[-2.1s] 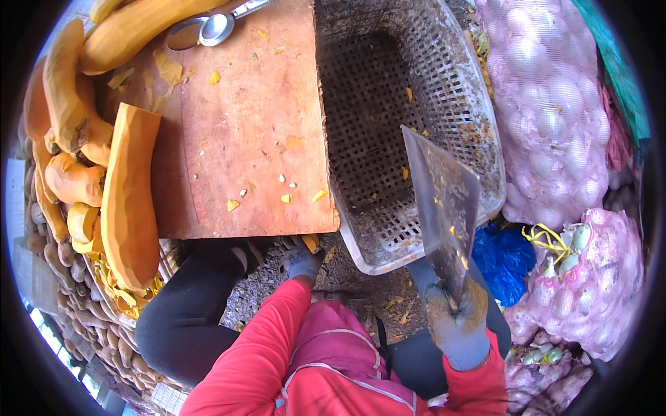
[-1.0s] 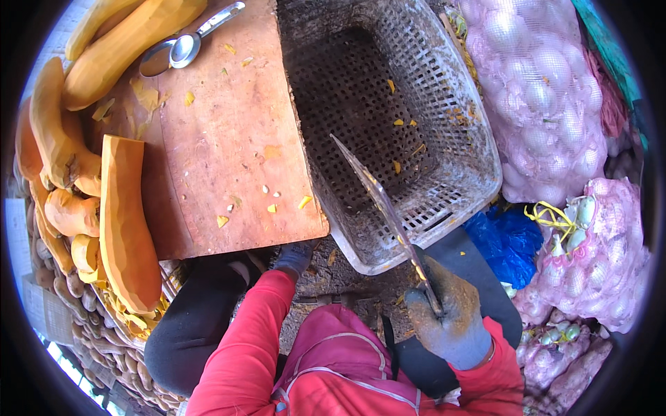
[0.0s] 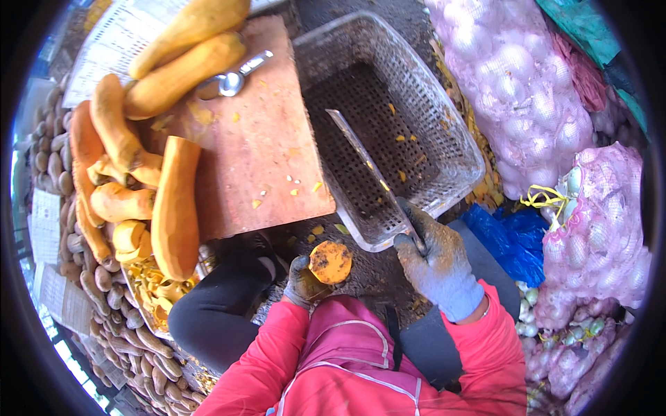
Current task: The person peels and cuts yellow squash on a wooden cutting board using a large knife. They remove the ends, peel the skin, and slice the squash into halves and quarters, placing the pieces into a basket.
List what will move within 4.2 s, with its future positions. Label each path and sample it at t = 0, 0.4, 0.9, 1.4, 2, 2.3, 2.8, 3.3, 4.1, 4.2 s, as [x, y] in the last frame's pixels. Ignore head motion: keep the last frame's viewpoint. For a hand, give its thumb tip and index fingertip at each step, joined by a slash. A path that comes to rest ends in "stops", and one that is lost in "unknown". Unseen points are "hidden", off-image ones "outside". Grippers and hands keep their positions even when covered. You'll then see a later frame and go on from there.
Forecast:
large steel cleaver: [369, 166] [360, 175] [370, 165] [392, 141] [511, 140] [535, 158] [523, 173] [514, 166] [492, 156] [493, 154]
round squash chunk: [331, 262] [271, 228] [249, 198] [231, 162] [341, 148] [370, 151] [394, 138] [390, 190] [385, 173] [386, 169]
left hand: [302, 257]/[334, 240] [234, 236]/[267, 207] [210, 201]/[239, 178] [194, 172]/[218, 148] [312, 142]/[337, 130] [360, 135]/[365, 139] [395, 151]/[387, 121] [393, 197]/[386, 177] [368, 163]/[386, 152] [375, 160]/[387, 153]
right hand: [402, 240]/[403, 202] [388, 238]/[386, 211] [390, 225]/[392, 200] [410, 206]/[410, 183] [495, 214]/[495, 196] [516, 236]/[518, 220] [522, 245]/[509, 231] [506, 233]/[507, 219] [487, 237]/[494, 201] [487, 238]/[492, 204]

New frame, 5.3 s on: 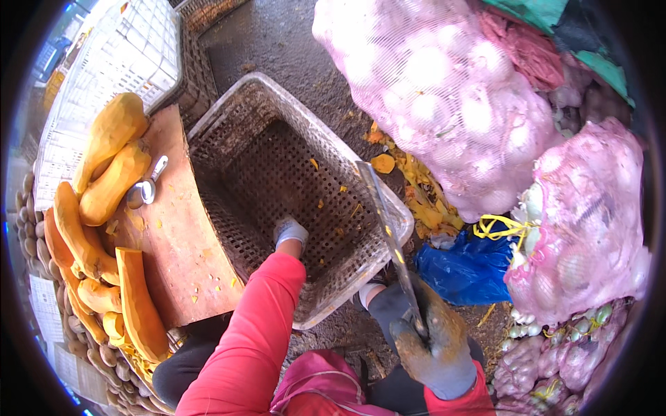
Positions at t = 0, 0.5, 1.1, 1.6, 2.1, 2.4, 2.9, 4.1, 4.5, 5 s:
large steel cleaver: [387, 229] [393, 240] [400, 227] [380, 224] [269, 250] [252, 239] [213, 248] [225, 266] [237, 244] [214, 257]
round squash chunk: hidden [289, 236] [331, 236] [309, 278] [251, 373] [248, 357] [215, 333] [191, 324] [226, 336] [217, 348]
left hand: [298, 231]/[290, 223] [300, 243]/[278, 233] [338, 234]/[330, 216] [293, 316]/[304, 234] [242, 405]/[240, 325] [186, 345]/[258, 327] [172, 323]/[215, 297] [215, 354]/[182, 292] [249, 353]/[192, 305] [213, 360]/[215, 315]
right hand: [400, 328]/[417, 282] [388, 332]/[393, 300] [407, 325]/[414, 282] [376, 307]/[383, 277] [290, 315]/[284, 309] [277, 304]/[274, 295] [266, 336]/[261, 312] [282, 329]/[266, 297] [266, 309]/[262, 298] [266, 336]/[258, 305]

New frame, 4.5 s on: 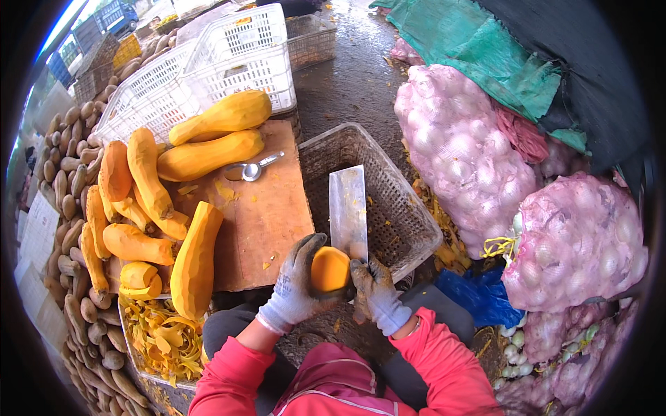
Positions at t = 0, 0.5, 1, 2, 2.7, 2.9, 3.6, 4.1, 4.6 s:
large steel cleaver: [349, 213] [342, 211] [301, 295] [328, 239] [369, 197] [366, 200] [280, 276] [337, 213] [301, 254]
round squash chunk: [329, 269] [318, 277] [309, 258] [299, 256] [325, 269] [320, 260] [301, 239] [298, 237] [314, 230]
left hand: [335, 292]/[317, 237] [318, 281]/[323, 254] [287, 265]/[301, 252] [287, 254]/[298, 237] [327, 267]/[325, 257] [313, 253]/[317, 243] [277, 245]/[299, 241] [281, 239]/[294, 227] [316, 261]/[313, 241]
right hand: [354, 262]/[348, 258] [358, 274]/[360, 249] [363, 316]/[349, 294] [366, 287]/[365, 259] [358, 260]/[353, 253] [361, 263]/[360, 252] [334, 300]/[316, 277] [357, 272]/[360, 238] [347, 299]/[342, 266]

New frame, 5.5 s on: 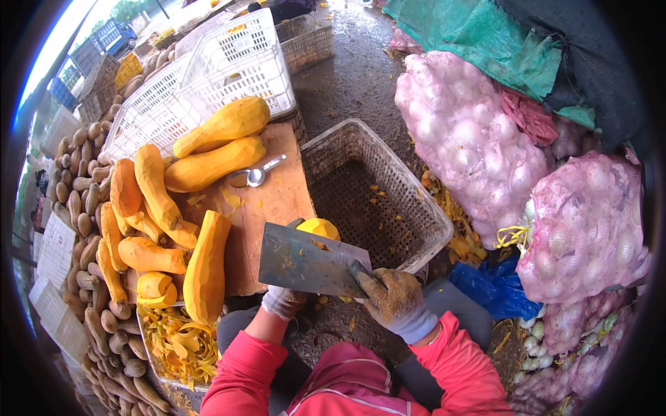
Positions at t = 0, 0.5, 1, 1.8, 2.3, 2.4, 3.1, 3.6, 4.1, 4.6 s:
large steel cleaver: [313, 261] [342, 237] [315, 265] [352, 219] [359, 209] [361, 207] [310, 263] [321, 263] [370, 230] [347, 227]
round squash chunk: [317, 232] [311, 251] [323, 238] [317, 242] [333, 249] [333, 251] [323, 238] [324, 235] [311, 244] [307, 246]
left hand: [319, 258]/[302, 224] [316, 262]/[303, 225] [322, 268]/[308, 232] [292, 237]/[314, 228] [320, 252]/[327, 234] [324, 256]/[328, 237] [329, 266]/[329, 245] [327, 266]/[328, 244] [315, 258]/[305, 229] [310, 255]/[301, 238]
right hand: [365, 298]/[354, 271] [383, 280]/[378, 252] [367, 302]/[358, 269] [369, 273]/[362, 260] [359, 260]/[355, 254] [361, 258]/[357, 253] [360, 297]/[349, 271] [363, 297]/[355, 267] [392, 270]/[391, 244] [377, 272]/[375, 244]

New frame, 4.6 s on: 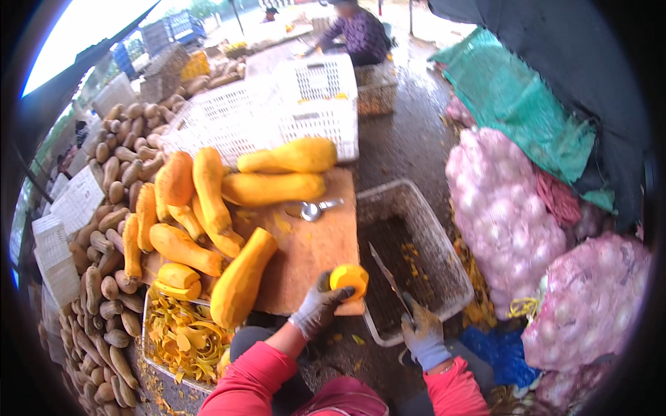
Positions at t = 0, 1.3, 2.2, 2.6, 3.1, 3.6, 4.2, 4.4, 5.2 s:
large steel cleaver: [387, 275] [368, 277] [421, 327] [447, 323] [322, 268] [281, 227] [299, 255] [296, 251] [284, 241]
long peeled squash with a cut end: [242, 279] [245, 278] [276, 286] [285, 281] [284, 280] [263, 280] stops
left hand: [350, 292]/[344, 275] [263, 278]/[240, 255] [301, 300]/[305, 273] [309, 299]/[303, 260] [304, 296]/[289, 262] [288, 293]/[272, 258] [294, 286]/[283, 262] [294, 283]/[283, 261] [291, 275]/[276, 254]
right hand: [404, 318]/[408, 294] [372, 317]/[374, 305] [426, 344]/[420, 348] [437, 353]/[437, 347] [330, 309]/[335, 291] [302, 282]/[306, 261] [311, 288]/[317, 284] [310, 281]/[315, 280] [307, 265]/[312, 265]

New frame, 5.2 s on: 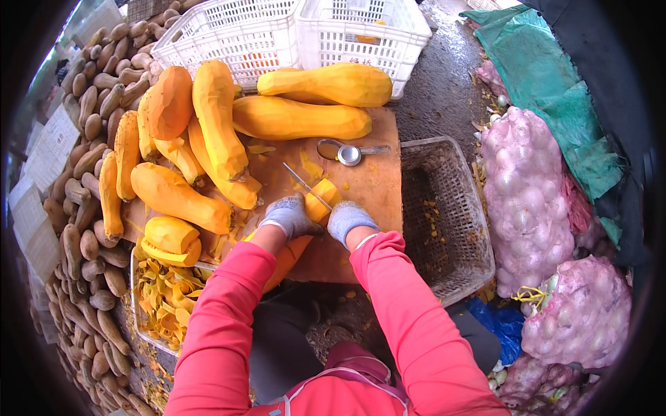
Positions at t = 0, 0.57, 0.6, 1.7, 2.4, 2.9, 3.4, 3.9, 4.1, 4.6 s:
large steel cleaver: [307, 186] [302, 184] [303, 183] [307, 199] [259, 110] [295, 209] [290, 207] [284, 199] [282, 198] [290, 202]
long peeled squash with a cut end: [287, 237] [285, 234] [286, 233] [280, 240] [282, 238] [276, 241] [277, 241] [276, 241] [274, 239] [269, 243]
left hand: [321, 234]/[297, 203] [320, 230]/[294, 200] [320, 229]/[293, 197] [289, 271]/[259, 222] [288, 271]/[259, 224] [287, 268]/[258, 218] [284, 269]/[260, 216] [285, 268]/[259, 215] [284, 269]/[258, 218] [268, 267]/[242, 224]
right hand: [334, 219]/[338, 217] [330, 212]/[331, 211] [331, 211]/[332, 210] [331, 232]/[335, 227] [312, 209]/[310, 186] [321, 245]/[323, 241] [317, 249]/[321, 248] [316, 244]/[315, 240] [309, 237]/[310, 232] [312, 233]/[314, 232]

